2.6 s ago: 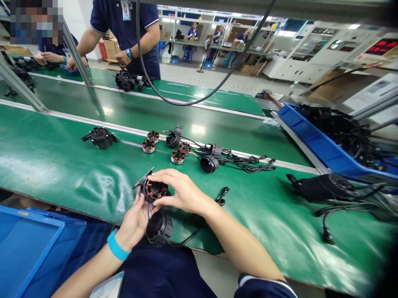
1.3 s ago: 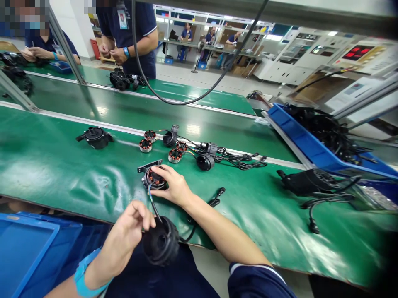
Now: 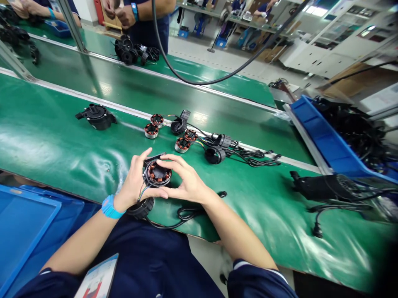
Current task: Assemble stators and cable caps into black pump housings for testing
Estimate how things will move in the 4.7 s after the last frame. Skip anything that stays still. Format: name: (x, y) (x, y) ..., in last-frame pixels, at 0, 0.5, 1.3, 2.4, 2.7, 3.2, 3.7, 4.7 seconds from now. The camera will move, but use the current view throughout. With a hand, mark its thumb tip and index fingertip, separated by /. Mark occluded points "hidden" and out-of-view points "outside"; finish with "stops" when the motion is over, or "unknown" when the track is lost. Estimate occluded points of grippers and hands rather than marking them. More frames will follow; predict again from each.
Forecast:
black pump housing: (152, 168) (159, 166) (154, 165) (126, 158) (157, 164) (153, 182) (153, 181) (166, 178)
copper-wound stator: (158, 174) (162, 173) (157, 171) (132, 166) (160, 176) (156, 183) (154, 184) hidden
black ribbed cap with power cable: (141, 207) (141, 207) (141, 207) (170, 185) (198, 154) (175, 158) (161, 165) (163, 173)
left hand: (166, 193)/(149, 149) (166, 188)/(157, 156) (163, 183)/(155, 151) (144, 174)/(136, 178) (162, 180)/(156, 180) (158, 191)/(151, 188) (148, 189)/(148, 182) (166, 183)/(169, 155)
right hand: (158, 194)/(158, 163) (156, 190)/(161, 161) (151, 186)/(156, 163) (162, 214)/(179, 158) (177, 159)/(198, 140) (169, 172)/(170, 140) (159, 180)/(158, 149) (160, 195)/(158, 152)

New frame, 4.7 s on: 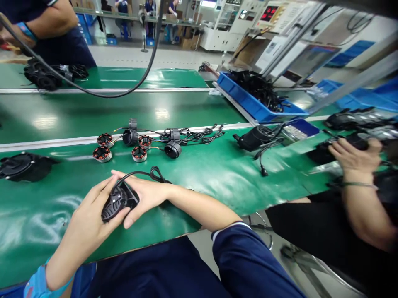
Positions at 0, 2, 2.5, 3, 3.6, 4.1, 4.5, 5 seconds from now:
black pump housing: (124, 203) (289, 142) (291, 144) (291, 144) (291, 144) (291, 144) hidden hidden
black ribbed cap with power cable: (117, 201) (303, 131) (306, 133) (312, 131) (312, 131) hidden hidden hidden
pair of stators wired to black cable caps: (173, 145) (173, 145) (173, 145) (173, 145) (172, 148) (167, 178) (163, 180) (161, 178)
right hand: (119, 228)/(106, 181) (312, 131)/(312, 141) (311, 133)/(306, 141) (311, 144)/(306, 144) (180, 150)/(175, 139) (176, 170)/(180, 173) (171, 170)/(179, 176) (168, 153)/(168, 150)

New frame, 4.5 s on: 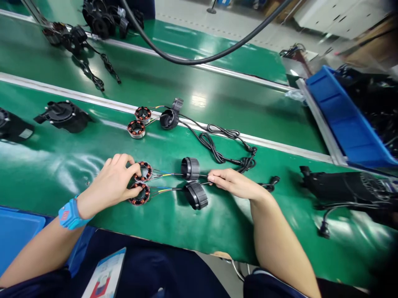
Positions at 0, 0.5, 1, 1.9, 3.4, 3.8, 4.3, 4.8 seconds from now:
pair of stators wired to black cable caps: (170, 117) (170, 117) (175, 122) (185, 147) stops
pair of stators wired to black cable caps: (73, 40) (73, 40) (73, 40) (73, 40) (109, 62) (177, 94) (189, 97) (178, 114)
left hand: (139, 185)/(137, 176) (134, 155)/(132, 144) (135, 131)/(136, 121) (129, 141)/(130, 133) (99, 111)/(99, 107) (150, 109)/(148, 102) (152, 109)/(146, 103) (144, 127)/(137, 128)
right hand: (207, 178)/(212, 187) (213, 157)/(212, 152) (206, 130)/(204, 123) (205, 135)/(200, 116) (181, 71)/(193, 69) (243, 103)/(255, 104) (246, 111)/(256, 113) (225, 129)/(233, 131)

